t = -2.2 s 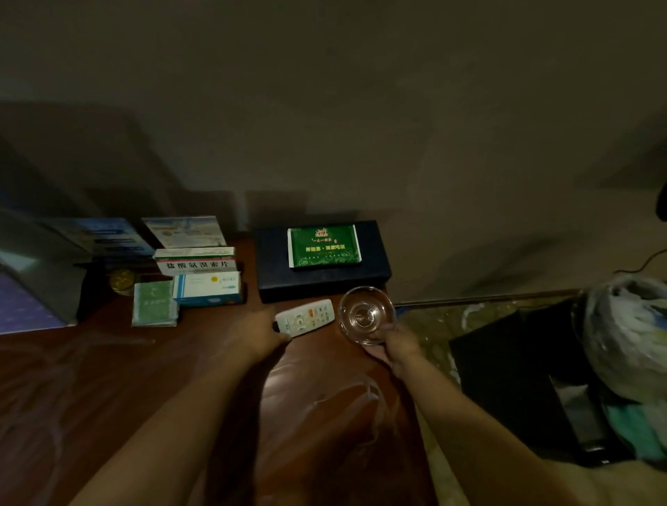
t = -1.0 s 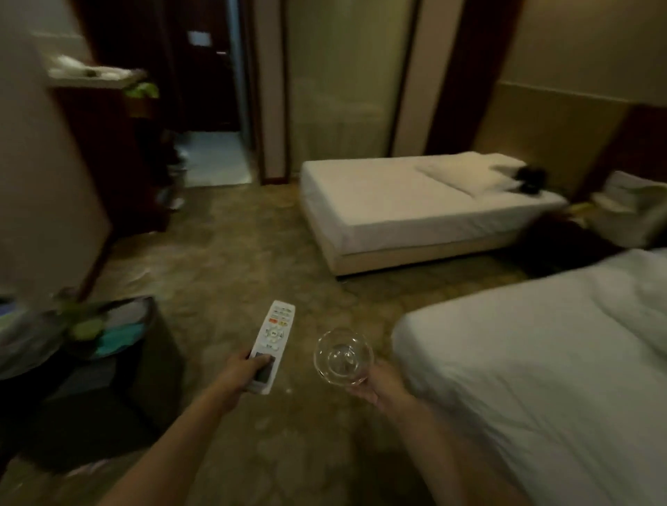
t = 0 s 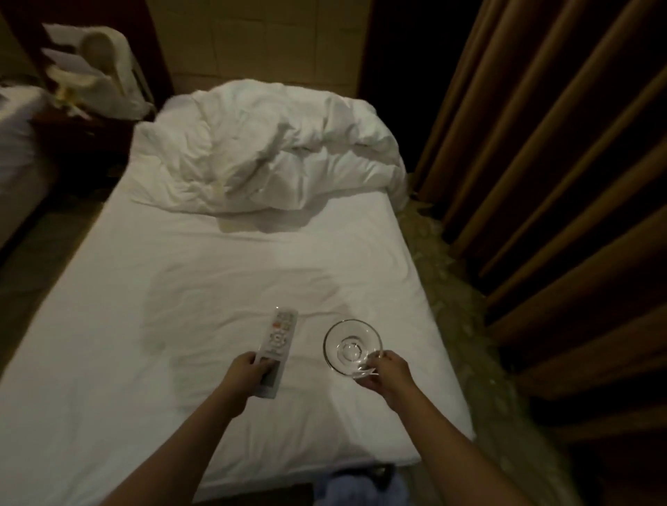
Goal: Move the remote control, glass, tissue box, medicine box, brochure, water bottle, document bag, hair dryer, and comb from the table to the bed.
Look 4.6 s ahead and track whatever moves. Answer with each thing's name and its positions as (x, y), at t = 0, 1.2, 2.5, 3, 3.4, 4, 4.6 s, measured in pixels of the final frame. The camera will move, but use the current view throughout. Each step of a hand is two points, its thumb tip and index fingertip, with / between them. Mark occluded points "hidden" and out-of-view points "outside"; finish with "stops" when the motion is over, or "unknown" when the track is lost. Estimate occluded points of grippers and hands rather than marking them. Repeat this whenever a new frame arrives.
white remote control: (275, 353) (347, 297) stops
clear glass dish: (352, 348) (371, 281) hidden hidden hidden hidden hidden
left hand: (271, 364)/(271, 365) (343, 299)/(335, 299) outside unknown
right hand: (365, 368)/(366, 360) (378, 295)/(380, 294) outside unknown

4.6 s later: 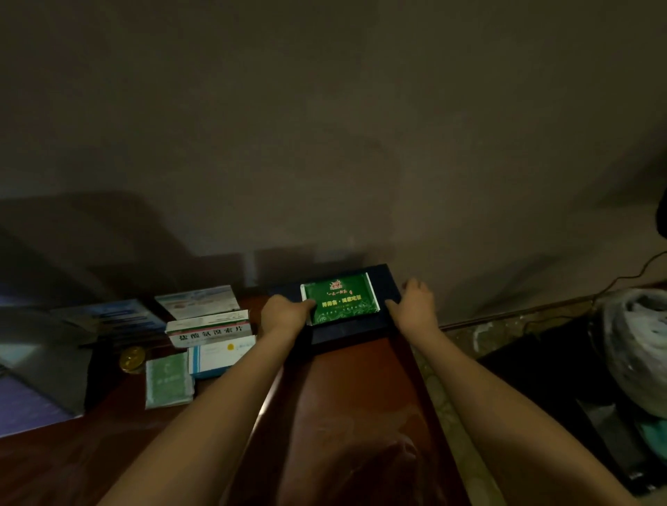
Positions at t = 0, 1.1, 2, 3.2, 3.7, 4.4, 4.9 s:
dark tissue box: (338, 310) (345, 323) outside hidden hidden hidden hidden
dark green wipes packet: (340, 297) (334, 305) outside hidden hidden hidden hidden
left hand: (314, 299)/(298, 315) (324, 311)/(307, 304) outside unknown
right hand: (388, 299)/(406, 286) (377, 312)/(407, 311) outside unknown

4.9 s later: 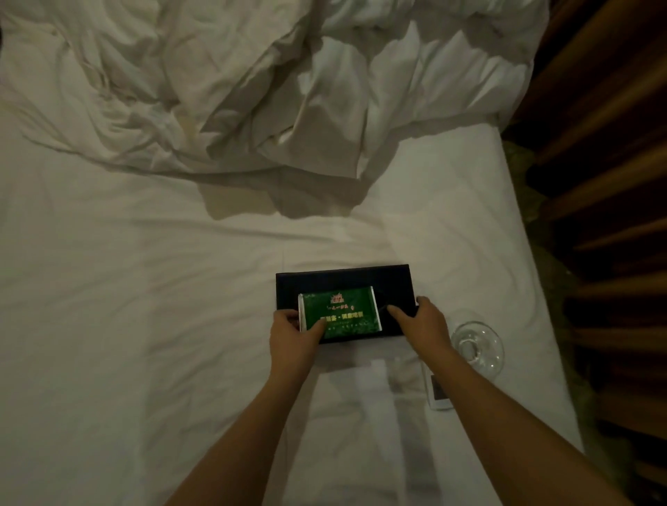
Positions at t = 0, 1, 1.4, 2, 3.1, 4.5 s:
left hand: (321, 319)/(299, 313) outside unknown
right hand: (388, 305)/(407, 303) outside unknown

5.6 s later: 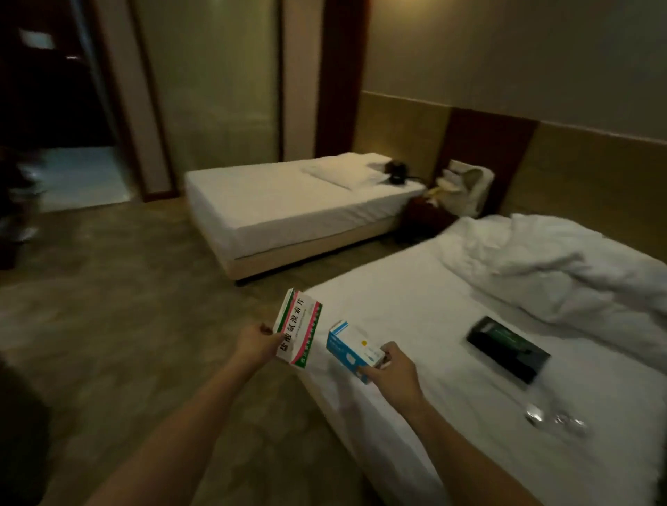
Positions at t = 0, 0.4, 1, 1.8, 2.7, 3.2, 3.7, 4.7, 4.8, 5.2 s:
white, red and green medicine box: (298, 328) (452, 326) (495, 348) (495, 372) stops
blue and white medicine box: (354, 351) (491, 368) (527, 376) (523, 389) stops
left hand: (282, 334)/(278, 338) (442, 321)/(434, 321) (488, 342)/(485, 339) (491, 364)/(484, 361) outside unknown
right hand: (359, 368)/(374, 358) (496, 376)/(517, 374) (523, 370)/(538, 375) (530, 389)/(539, 395) outside unknown

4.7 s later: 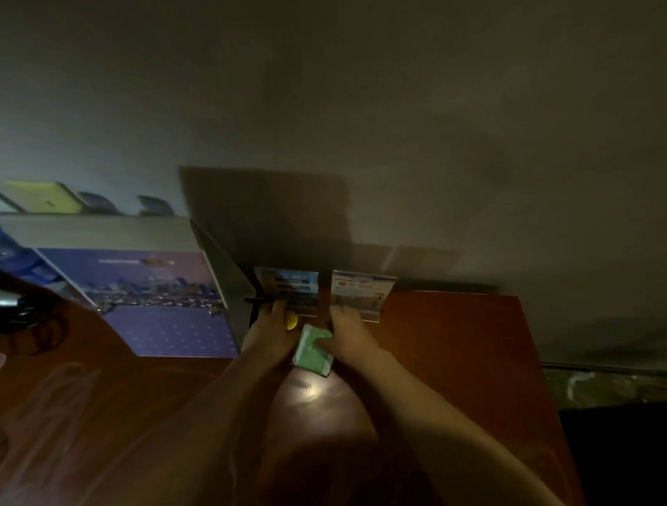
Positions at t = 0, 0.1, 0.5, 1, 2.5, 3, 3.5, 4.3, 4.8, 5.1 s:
light green sachets: (314, 349) (313, 351) (318, 381) (387, 469) hidden hidden hidden hidden hidden hidden
small gold-lidded jar: (291, 319) (292, 320) (289, 347) (329, 400) hidden hidden hidden hidden hidden hidden
left hand: (305, 322)/(286, 297) (297, 314)/(289, 301) (295, 348)/(290, 331) (333, 428)/(341, 402) unknown
right hand: (317, 339)/(325, 309) (312, 340)/(321, 309) (317, 368)/(330, 362) (391, 463)/(397, 470) unknown

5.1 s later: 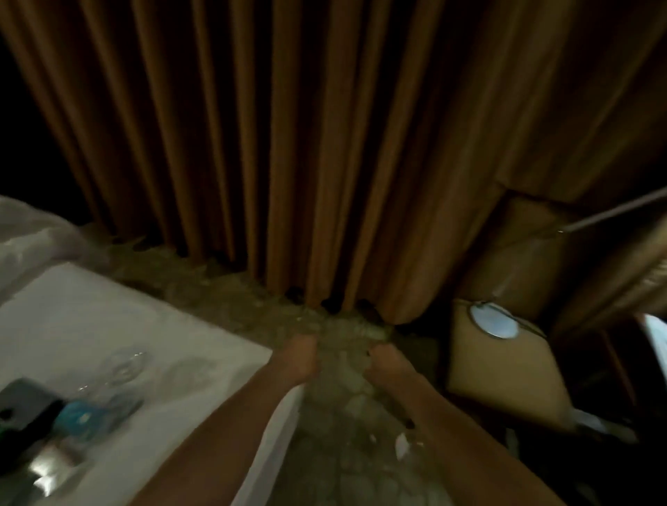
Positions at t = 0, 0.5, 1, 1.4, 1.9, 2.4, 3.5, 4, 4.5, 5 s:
left hand: (319, 358)/(318, 352) (613, 422)/(606, 402) outside outside outside outside outside unknown
right hand: (366, 362)/(368, 348) outside outside outside outside outside unknown

